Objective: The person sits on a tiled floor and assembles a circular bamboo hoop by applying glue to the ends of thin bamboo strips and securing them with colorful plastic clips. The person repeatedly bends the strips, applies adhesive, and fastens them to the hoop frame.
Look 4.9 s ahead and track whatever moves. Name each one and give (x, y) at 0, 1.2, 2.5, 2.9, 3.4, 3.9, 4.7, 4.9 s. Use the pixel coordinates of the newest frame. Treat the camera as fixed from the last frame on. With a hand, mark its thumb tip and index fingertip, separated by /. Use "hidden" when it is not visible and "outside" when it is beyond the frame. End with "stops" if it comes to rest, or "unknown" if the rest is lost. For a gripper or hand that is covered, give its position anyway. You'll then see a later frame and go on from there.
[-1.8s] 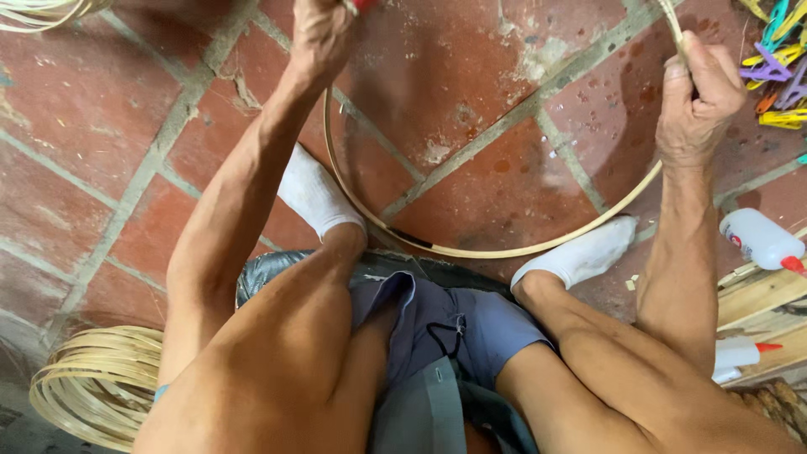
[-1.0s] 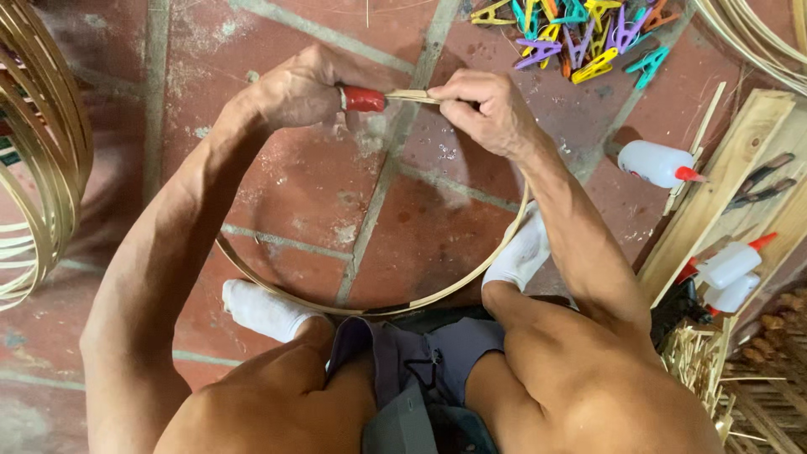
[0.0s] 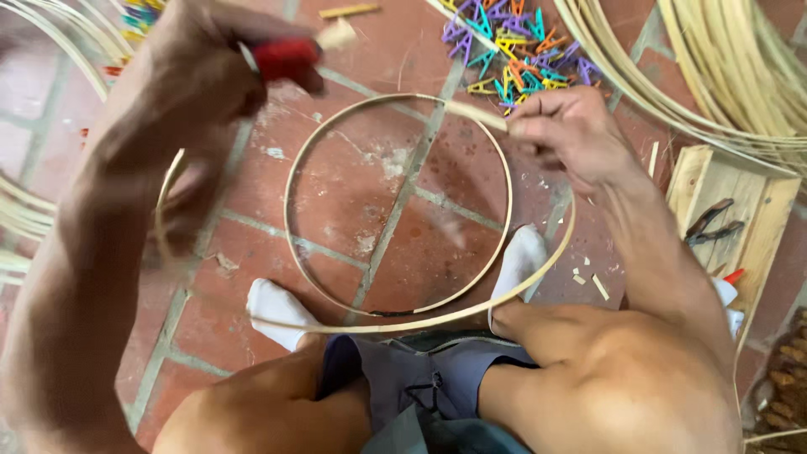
white glue bottle with red nozzle: (610, 183) (610, 183) (628, 186) (572, 281) (579, 313) (576, 334) (636, 197) (625, 172)
thin bamboo strip: (378, 328) outside (365, 55) (423, 87) (444, 110) (456, 122) (431, 114) (401, 96)
left hand: (274, 64)/(311, 77) (419, 259)/(422, 230) (415, 321)/(404, 245) (432, 313)/(423, 233) (438, 317)/(437, 232) (446, 323)/(447, 237) (429, 314)/(425, 240) (403, 308)/(404, 238)
right hand: (518, 130)/(512, 129) (458, 247)/(464, 223) (605, 208)/(654, 159) (576, 286)/(593, 228) (607, 321)/(577, 244) (624, 342)/(578, 251) (627, 217)/(669, 138) (601, 180)/(640, 148)

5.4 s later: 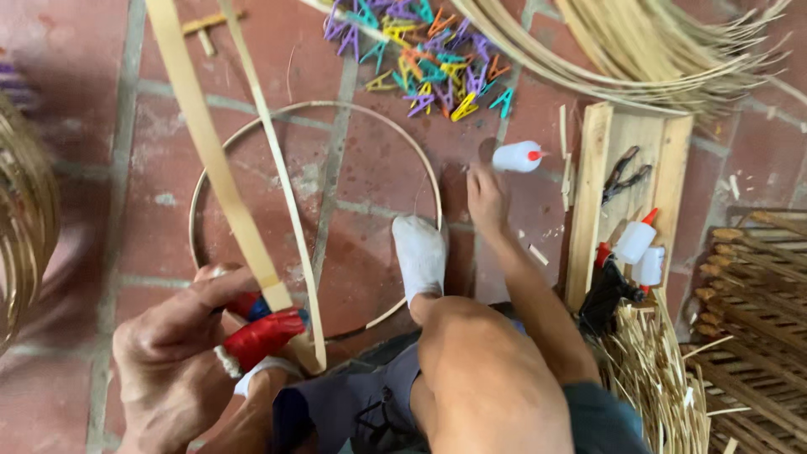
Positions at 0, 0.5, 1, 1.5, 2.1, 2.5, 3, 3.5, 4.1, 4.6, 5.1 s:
thin bamboo strip: (202, 132) (273, 145) (341, 128) (325, 146) (319, 118) (320, 95) (237, 132) (228, 149) outside outside outside
yellow plastic clip: (464, 107) (451, 138) (328, 324) (312, 339) (268, 331) (277, 350) (290, 385) (293, 406) outside hidden hidden
teal plastic clip: (502, 102) (502, 102) (502, 102) (502, 102) (507, 111) (477, 132) (312, 248) (182, 396) outside outside outside
left hand: (280, 340)/(269, 286) (302, 339)/(294, 281) (314, 346)/(328, 290) (318, 361)/(315, 307) (297, 345)/(298, 293) (308, 344)/(309, 319) (314, 358)/(329, 329) (323, 364)/(329, 336) outside (80, 224)/(77, 218) (11, 278)/(6, 271)
right hand: (475, 168)/(477, 156) (455, 146)/(460, 142) (389, 300)/(372, 277) (481, 89)/(469, 82) (517, 120)/(518, 103) (449, 147)/(451, 135) (395, 193)/(359, 149) (290, 332)/(216, 268) (401, 217)/(392, 206) (458, 130)/(455, 131) (527, 48)/(520, 47)

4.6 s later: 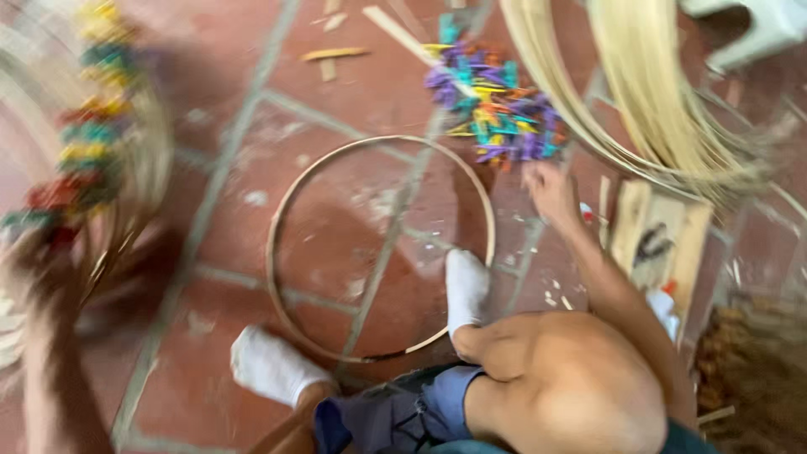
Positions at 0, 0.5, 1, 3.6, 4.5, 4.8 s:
thin bamboo strip: outside outside (24, 355) stops
thin bamboo strip: hidden (574, 76) (487, 138) (394, 352) (388, 346) (393, 380)
left hand: (148, 187)/(147, 181) (71, 228)/(67, 220) (261, 149)/(290, 143) (288, 186)/(295, 182) (390, 174)/(403, 162) (383, 158)/(392, 148)
right hand: (531, 175)/(527, 175) (607, 112)/(600, 109) (601, 213)/(600, 201) (455, 170)/(452, 169) (419, 167)/(419, 170) (423, 164)/(422, 164)

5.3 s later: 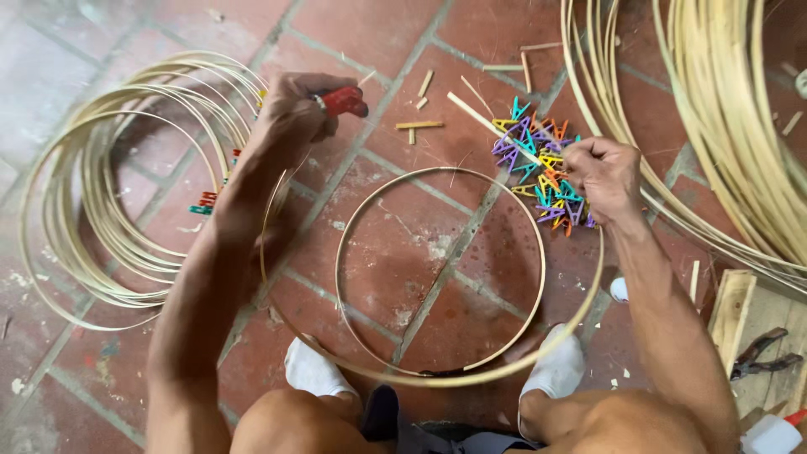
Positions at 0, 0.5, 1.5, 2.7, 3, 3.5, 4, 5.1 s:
white glue bottle with red nozzle: (619, 289) (619, 289) hidden (625, 269) (580, 241) (528, 261) (513, 272) (638, 274)
thin bamboo strip: (422, 381) (450, 370) (602, 178) (422, 170) (447, 175) (473, 175) (475, 178) (458, 174)
left hand: (345, 102)/(357, 93) (420, 243)/(445, 221) (434, 317)/(448, 294) (402, 284)/(417, 271) (432, 301)/(435, 282) (451, 315)/(451, 292) (453, 316)/(452, 296) (434, 304)/(436, 282)
right hand: (569, 155)/(565, 158) (507, 226)/(502, 220) (480, 282)/(488, 283) (607, 264)/(636, 248) (570, 260)/(598, 219) (539, 293)/(526, 243) (553, 297)/(510, 255) (615, 287)/(620, 284)

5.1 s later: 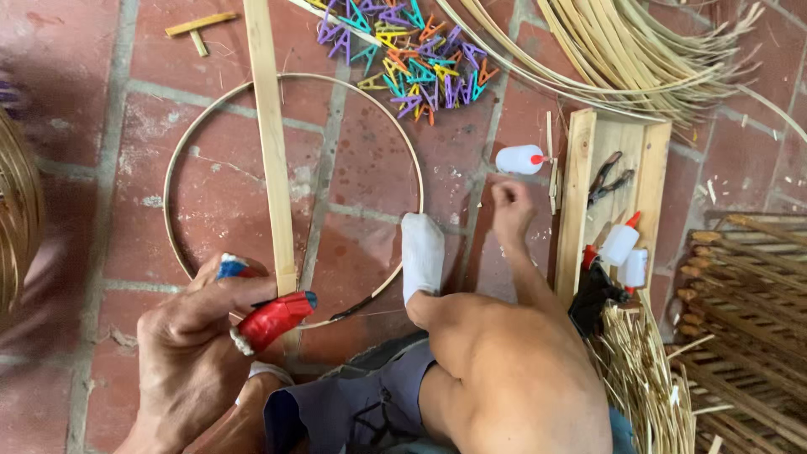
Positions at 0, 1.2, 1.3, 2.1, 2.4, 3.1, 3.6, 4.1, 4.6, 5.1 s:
thin bamboo strip: (269, 120) (295, 135) (301, 139) (348, 136) (365, 139) (389, 140) (389, 142) (372, 133) (439, 165) (316, 104)
yellow plastic clip: hidden (416, 118) (416, 118) (371, 276) (336, 318) (341, 318) (355, 307) (346, 306) (355, 339) (371, 357)
purple plastic clip: hidden (437, 135) (427, 149) (427, 149) (427, 149) (427, 149) (427, 149) (438, 122) (488, 110) (285, 360)
left hand: (291, 319)/(284, 290) (303, 322)/(291, 299) (305, 320)/(294, 297) (326, 332)/(321, 313) (331, 336)/(327, 310) (326, 336)/(332, 314) (327, 337)/(329, 314) (310, 346)/(309, 319) (327, 348)/(329, 322) (348, 358)/(359, 336)
right hand: (494, 181)/(499, 177) (442, 145)/(442, 141) (440, 156)/(438, 153) (418, 285)/(400, 260) (360, 331)/(337, 292) (396, 368)/(371, 345) (401, 330)/(376, 320) (455, 128)/(442, 114) (503, 104)/(500, 105) (335, 317)/(310, 291)

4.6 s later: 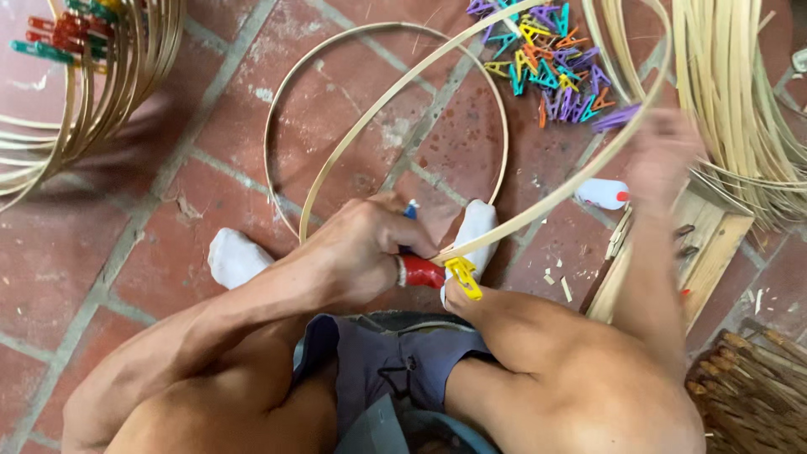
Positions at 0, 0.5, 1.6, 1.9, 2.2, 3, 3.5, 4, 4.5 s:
thin bamboo strip: (618, 141) (534, 36) outside hidden hidden hidden hidden hidden hidden
thin bamboo strip: hidden hidden hidden hidden hidden (604, 32) (588, 8) (455, 90) (465, 223)
yellow plastic clip: (463, 276) (479, 296) hidden hidden hidden hidden hidden hidden hidden
purple plastic clip: (618, 119) (462, 257) outside (49, 54) (58, 46) (101, 11) stops
left hand: (421, 277)/(432, 254) (441, 292)/(461, 276) (7, 84)/(31, 89) (123, 84)/(124, 82) (163, 90)/(162, 84) (350, 94)/(364, 86) (340, 133)/(353, 115) (323, 51)/(346, 63) (191, 42)/(192, 18)
right hand: (631, 119)/(628, 119) (471, 245)/(460, 212) (517, 209)/(510, 195) (503, 202)/(493, 189) (619, 122)/(614, 126) (624, 88)/(644, 80) (612, 93)/(613, 97) (584, 150)/(595, 163) (756, 206)/outside

